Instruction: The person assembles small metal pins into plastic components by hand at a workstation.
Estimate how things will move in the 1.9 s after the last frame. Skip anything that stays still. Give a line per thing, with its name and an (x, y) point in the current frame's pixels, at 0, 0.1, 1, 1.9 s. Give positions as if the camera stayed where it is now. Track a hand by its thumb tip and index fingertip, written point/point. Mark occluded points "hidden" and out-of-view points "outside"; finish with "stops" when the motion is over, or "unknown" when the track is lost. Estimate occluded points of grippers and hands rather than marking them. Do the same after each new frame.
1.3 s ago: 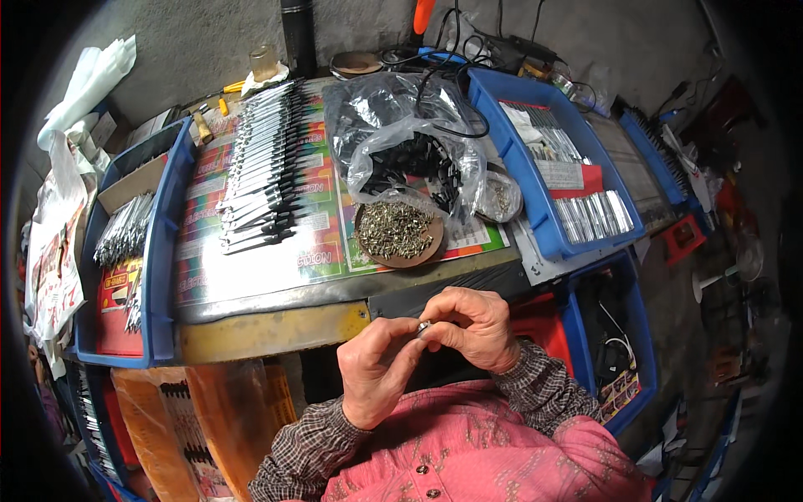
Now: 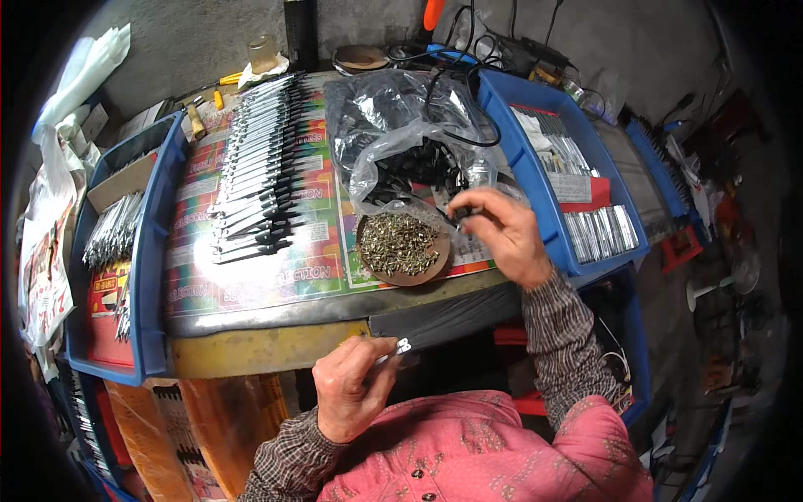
silver metal clip strip: (394, 351) (400, 355) (414, 381) (417, 386)
small black plastic component: (462, 213) (476, 241) (443, 361) (440, 370)
left hand: (391, 357)/(392, 346) (394, 359)/(397, 349) (406, 385)/(410, 375) (413, 390)/(416, 379)
right hand: (465, 221)/(456, 206) (479, 246)/(464, 229) (445, 371)/(441, 348) (437, 376)/(429, 363)

